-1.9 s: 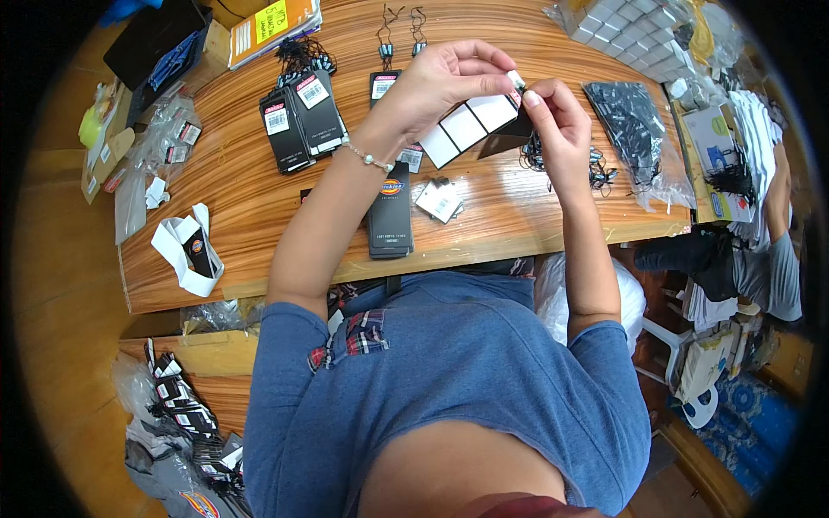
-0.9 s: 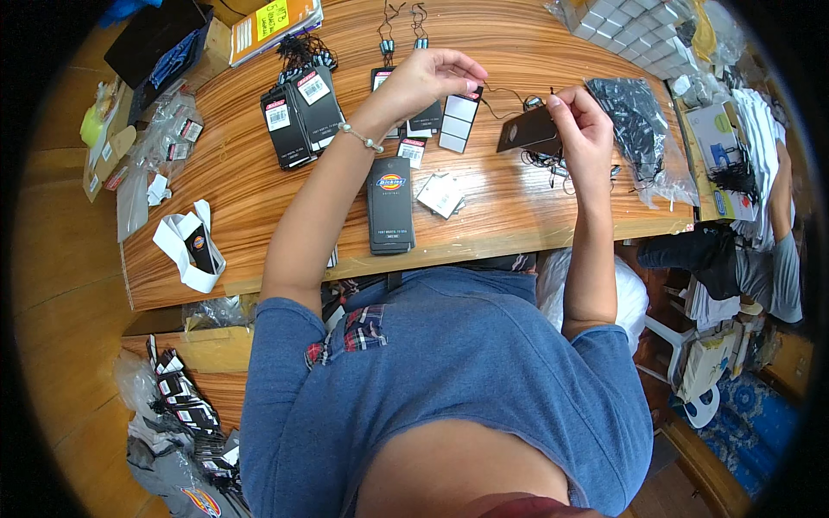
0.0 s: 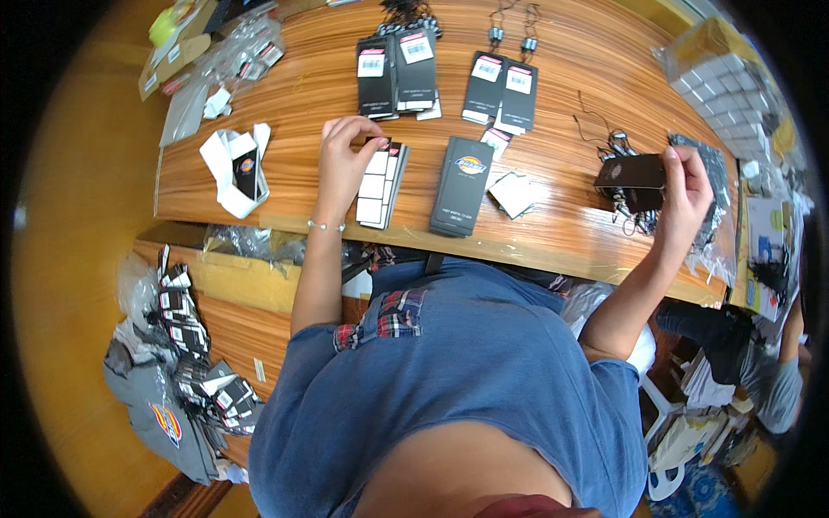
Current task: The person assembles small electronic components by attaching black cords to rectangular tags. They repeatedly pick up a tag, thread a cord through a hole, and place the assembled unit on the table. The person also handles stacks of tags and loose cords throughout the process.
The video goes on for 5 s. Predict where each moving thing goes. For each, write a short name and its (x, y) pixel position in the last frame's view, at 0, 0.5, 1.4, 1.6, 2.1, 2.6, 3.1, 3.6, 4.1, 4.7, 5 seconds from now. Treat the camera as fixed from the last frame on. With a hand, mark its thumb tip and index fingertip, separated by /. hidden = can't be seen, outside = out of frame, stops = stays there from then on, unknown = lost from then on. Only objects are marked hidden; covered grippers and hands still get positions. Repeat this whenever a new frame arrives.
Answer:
narrow white three-panel tag: (378, 185) (335, 173) stops
black hang tag with barcode label: (630, 174) (638, 186) (634, 202) (633, 203) (628, 205) (640, 201) (641, 205) (627, 219) (617, 199) (616, 198) (621, 204)
black Dickies logo hang tag: (462, 185) (456, 198) (643, 166) (638, 149) (639, 133) (645, 145) (652, 157) (633, 137) (630, 127) (632, 133) (638, 140)
black cord with plastic seal: (666, 152) (676, 160) (655, 147) (649, 143) hidden hidden hidden hidden hidden hidden hidden
left hand: (382, 139)/(375, 133) (519, 152)/(489, 147) (646, 181)/(653, 152) (633, 153)/(649, 132) (624, 157)/(641, 152) (623, 159)/(650, 146) (633, 177)/(657, 152) (639, 194)/(671, 191) (640, 160)/(654, 146) (635, 171)/(643, 155) (648, 160)/(642, 154)
right hand: (668, 148)/(665, 157) (673, 163)/(670, 173) (664, 164)/(664, 155) (657, 168)/(669, 162) (650, 159)/(649, 157) (644, 166)/(645, 165) (655, 184)/(658, 177) (680, 193)/(668, 175) (650, 176)/(638, 196) stops

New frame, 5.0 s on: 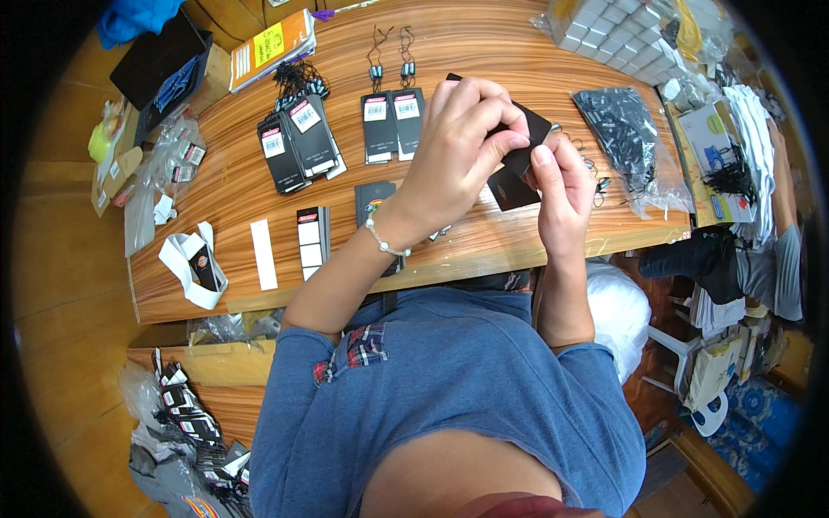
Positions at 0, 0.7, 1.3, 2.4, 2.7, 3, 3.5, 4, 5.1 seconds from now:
black hang tag with barcode label: (513, 189) (514, 192) (516, 192) (522, 194) (516, 189) (516, 188) (525, 189) (530, 194) (541, 177)
black Dickies logo hang tag: (505, 122) (514, 127) (510, 133) (523, 160) (525, 157) (520, 155) (519, 153) (525, 150) (506, 137)
black cord with plastic seal: hidden hidden hidden hidden (537, 149) (535, 144) (549, 165) hidden hidden
left hand: (519, 137)/(513, 133) (524, 137)/(522, 130) (523, 146)/(524, 124) (526, 173)/(531, 141) (525, 162)/(527, 128) (525, 157)/(527, 125) (532, 163)/(533, 137) (523, 156)/(536, 136) (506, 122)/(509, 113)
right hand: (536, 148)/(533, 171) (544, 143)/(538, 165) (545, 147)/(529, 150) (538, 172)/(534, 170) (526, 171)/(524, 166) (527, 171)/(528, 169) (554, 177)/(549, 182) (542, 154)/(543, 148) (550, 143)/(547, 146)

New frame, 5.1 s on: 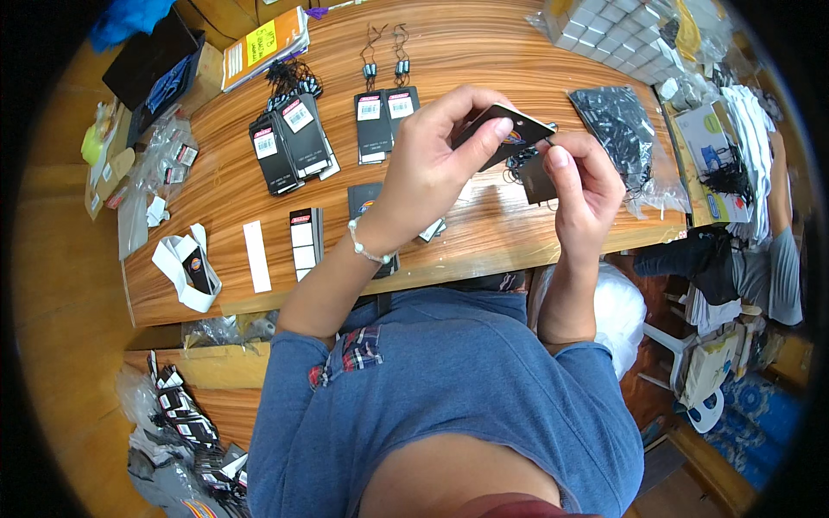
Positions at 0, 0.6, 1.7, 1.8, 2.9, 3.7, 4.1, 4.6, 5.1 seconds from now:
narrow white three-panel tag: (256, 256) (256, 256) (249, 244) (249, 242) (424, 174) (507, 143) (451, 90) (508, 127) hidden
black hang tag with barcode label: (539, 180) (565, 201) (537, 184) (534, 184) (512, 189) (504, 199) (494, 177) (501, 157) (500, 152)
black Dickies logo hang tag: (503, 136) (333, 242) (378, 256) stops
black cord with plastic seal: hidden (639, 148) (613, 124) (616, 123) hidden hidden hidden (545, 125) (570, 116)
left hand: (504, 123)/(507, 114) (361, 189)/(351, 174) (253, 238)/(241, 229) (253, 238)/(241, 229) (439, 146)/(431, 118) (506, 160)/(515, 140) (494, 151)/(517, 140) (486, 136)/(502, 119) (520, 141)/(510, 128)
right hand: (549, 145)/(545, 147) (642, 158)/(626, 147) (624, 131)/(605, 129) (626, 131)/(608, 129) (544, 155)/(540, 164) (530, 142)/(528, 136) (539, 124)/(527, 117) (603, 98)/(594, 97) (634, 105)/(624, 95)

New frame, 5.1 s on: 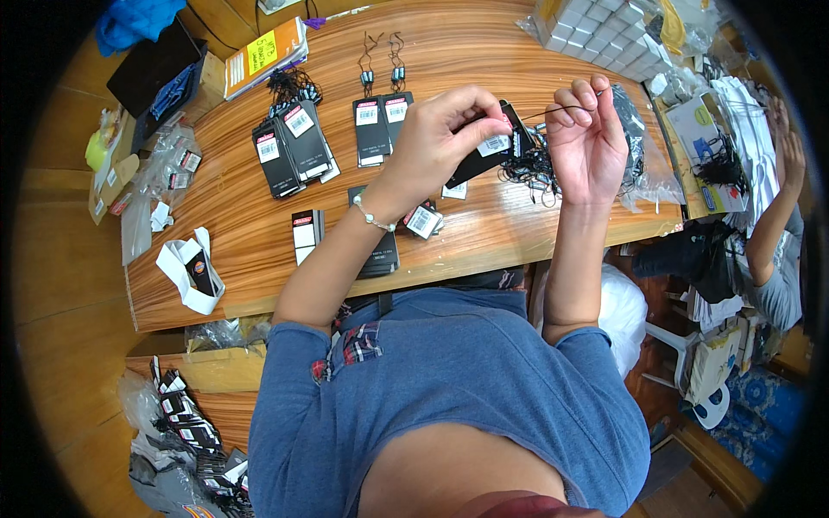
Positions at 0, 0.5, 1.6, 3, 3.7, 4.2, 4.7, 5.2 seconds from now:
narrow white three-panel tag: hidden hidden hidden (494, 193) (451, 192) (442, 198) (432, 214) (424, 225)
black hang tag with barcode label: (490, 148) (522, 123) (528, 170) (512, 150) (476, 150) (470, 158) (468, 176) (464, 191)
black cord with plastic seal: (554, 110) (561, 114) (547, 132) (577, 89) (549, 112) (550, 116) (552, 120) (549, 144)
left hand: (508, 136)/(498, 125) (523, 112)/(521, 98) (542, 124)/(544, 120) (517, 117)/(532, 100) (488, 120)/(507, 108) (482, 130)/(502, 120) (483, 151)/(503, 142) (481, 166)/(502, 158)
right hand: (615, 95)/(604, 86) (616, 113)/(609, 100) (557, 137)/(565, 116) (613, 78)/(597, 69) (601, 85)/(592, 88) (610, 78)/(598, 80) (619, 82)/(604, 80) (618, 85)/(603, 81)

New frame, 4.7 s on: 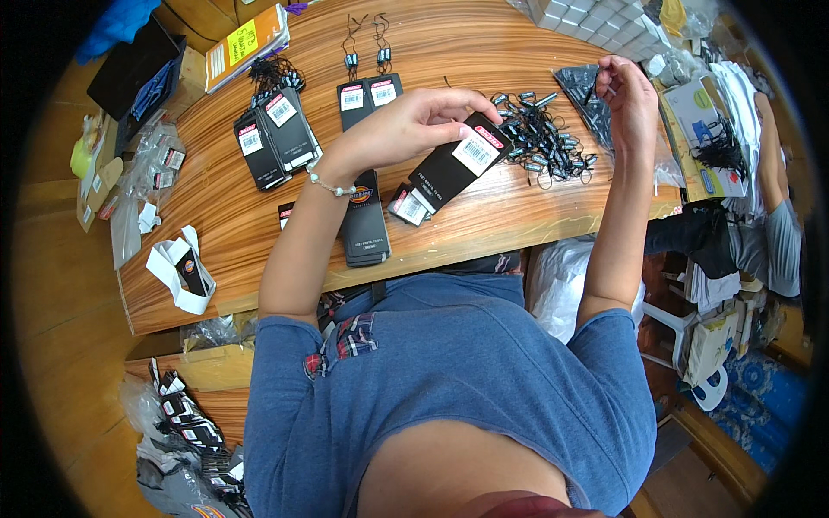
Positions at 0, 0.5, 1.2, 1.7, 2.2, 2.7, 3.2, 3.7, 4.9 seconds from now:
narrow white three-panel tag: (422, 201) (414, 213) (400, 238) (467, 189) (488, 166) (428, 165) (362, 145) hidden hidden
black hang tag with barcode label: (460, 159) (456, 175) (445, 215) (505, 153) (523, 138) (439, 119) (355, 112) stops
black Dickies logo hang tag: (364, 216) (364, 216) (364, 216) (364, 216) (364, 216) (364, 216) (364, 216) (364, 216) (347, 214)
black cord with plastic seal: (547, 100) (544, 124) (507, 179) (561, 122) (590, 114) (499, 48) (357, 47) (358, 63) (350, 62)
left hand: (474, 133)/(496, 123) (473, 149)/(495, 140) (464, 193)/(492, 186) (525, 130)/(545, 121) (539, 115)/(557, 109) (431, 91)/(444, 72) (338, 90)/(344, 76) (347, 96)/(345, 82) (354, 207)/(337, 172)
right hand: (617, 61)/(602, 59) (617, 64)/(601, 59) (572, 99)/(573, 88) (573, 102)/(576, 84) (612, 94)/(610, 72) outside outside (344, 1)/(346, 2) (465, 169)/(468, 153)

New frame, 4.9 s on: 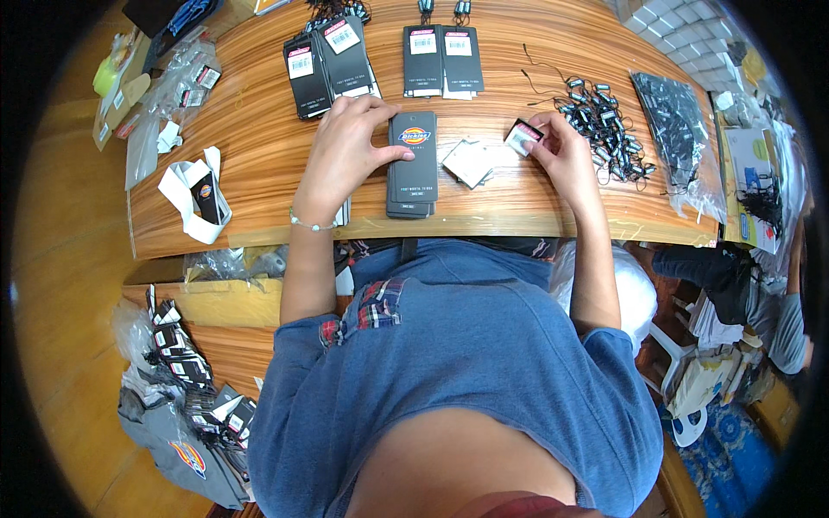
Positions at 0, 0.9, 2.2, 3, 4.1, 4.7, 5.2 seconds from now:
black Dickies logo hang tag: (414, 157) (409, 160) (416, 166) (424, 170) (575, 142) (577, 181) (553, 213)
small barcode tag: (523, 137) (474, 141) (402, 152) (417, 156) (595, 147) (593, 186) (560, 213)
black cord with plastic seal: hidden hidden (574, 86) (623, 104) hidden (621, 156) (603, 123)
left hand: (406, 154)/(394, 113) (399, 145)/(388, 120) (381, 140)/(366, 109) (403, 140)/(395, 105) (600, 131)/(609, 129) (590, 171)/(599, 160) (559, 206)/(571, 196)
right hand: (528, 142)/(534, 127) (484, 142)/(469, 112) (569, 103)/(571, 98) (627, 88)/(622, 87) (613, 104)/(575, 100) (627, 147)/(582, 166) (610, 136)/(586, 130)

